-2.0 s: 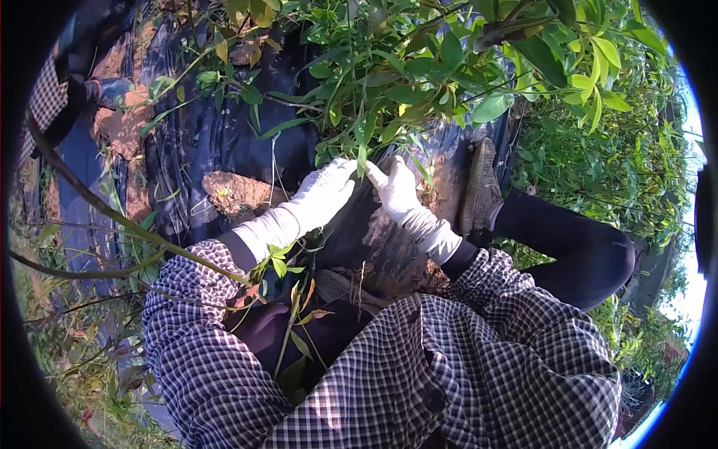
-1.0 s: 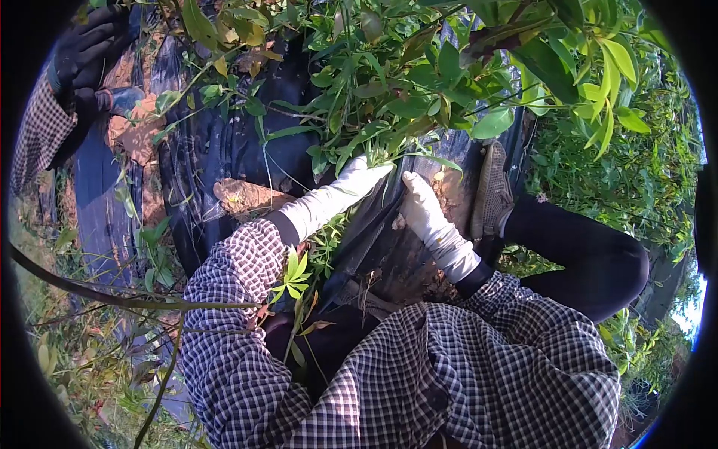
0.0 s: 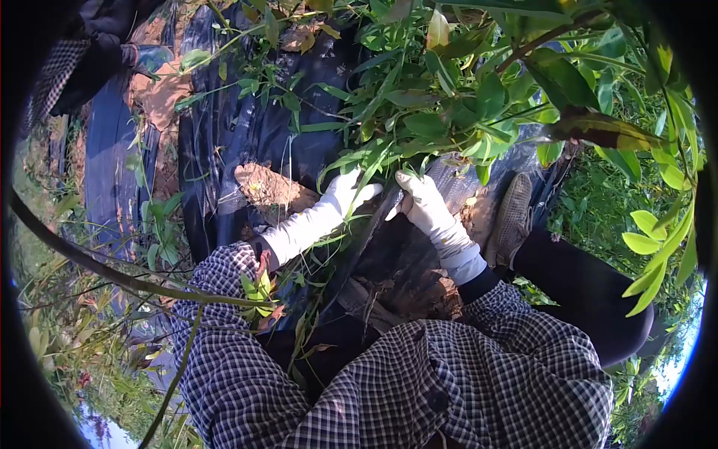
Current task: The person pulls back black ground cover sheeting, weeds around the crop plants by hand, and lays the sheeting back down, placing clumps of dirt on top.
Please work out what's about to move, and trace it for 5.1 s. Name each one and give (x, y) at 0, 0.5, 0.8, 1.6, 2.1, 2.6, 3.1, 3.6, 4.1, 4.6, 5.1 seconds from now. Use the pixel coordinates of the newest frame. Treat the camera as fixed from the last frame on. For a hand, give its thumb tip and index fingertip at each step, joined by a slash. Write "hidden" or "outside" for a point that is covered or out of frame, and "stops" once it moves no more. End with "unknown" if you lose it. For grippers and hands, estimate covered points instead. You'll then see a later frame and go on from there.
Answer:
black ground cover sheet: (408, 245) (405, 247) (404, 250) (483, 250) (494, 257) (493, 252) (497, 257) (492, 244) (491, 242) (501, 242) (489, 249)
left hand: (377, 188)/(379, 173) (402, 171)/(410, 180) (386, 173)/(397, 184) (341, 267)/(344, 247) (353, 277)/(358, 260) (357, 270)/(361, 257) (356, 268)/(355, 260) (360, 253)/(352, 241) (362, 242)/(358, 232) (365, 248)/(360, 247) unknown
right hand: (402, 172)/(391, 176) (394, 177)/(385, 177) (391, 174)/(381, 176) (409, 212)/(401, 220) (421, 219)/(413, 232) (418, 217)/(407, 218) (422, 218)/(409, 225) (420, 208)/(408, 206) (416, 208)/(405, 206) (428, 204)/(419, 211) (415, 210)/(405, 213)

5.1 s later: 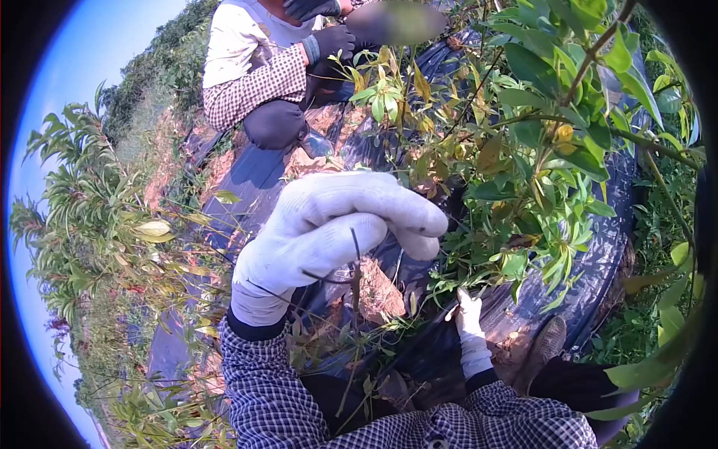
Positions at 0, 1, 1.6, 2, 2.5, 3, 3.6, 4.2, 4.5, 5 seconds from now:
black ground cover sheet: (498, 322) hidden hidden hidden hidden (498, 321) (501, 328) (504, 331) (518, 314) (482, 322)
left hand: (384, 237)/(431, 230) (282, 369)/(313, 358) (265, 406)/(295, 392) (272, 421)/(300, 405) (181, 354)/(179, 301) (343, 177)/(348, 167) (429, 287)/(427, 263) (455, 305)/(449, 307) (466, 304)/(460, 303) (442, 299)/(449, 295)
right hand: (460, 287)/(455, 290) (441, 291)/(437, 292) (434, 295)/(430, 296) (432, 298)/(428, 299) (439, 306)/(434, 305) (462, 289)/(454, 294) (464, 289)/(455, 293) (464, 288)/(459, 295) (463, 288)/(462, 279) (458, 288)/(458, 288)

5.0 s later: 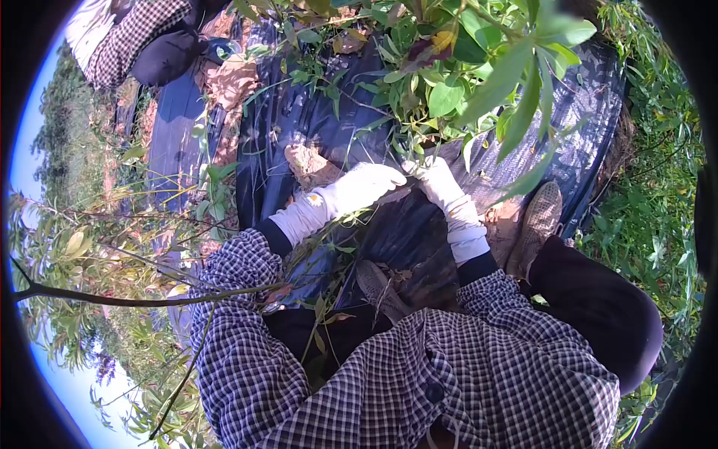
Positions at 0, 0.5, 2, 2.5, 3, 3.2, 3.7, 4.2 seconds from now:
black ground cover sheet: (435, 222) (426, 226) (439, 232) (380, 272) (380, 272) (380, 272) (380, 272) (442, 120)
large reddish dirt clump: (313, 168) (327, 189) (375, 192) (370, 193) (354, 178) (356, 182) (356, 155) (358, 140)
left hand: (382, 185)/(393, 177) (316, 182)/(324, 170) (374, 194)/(367, 151) (364, 189)/(355, 150) (323, 232)/(314, 226) (333, 242)/(320, 235) (411, 182)/(418, 164) (419, 143)/(422, 133)
right hand: (405, 164)/(406, 165) (407, 185)/(400, 168) (420, 186)/(413, 180) (378, 194)/(379, 182) (352, 217)/(348, 202) (368, 223)/(362, 209) (478, 158)/(488, 148) (470, 119)/(482, 110)

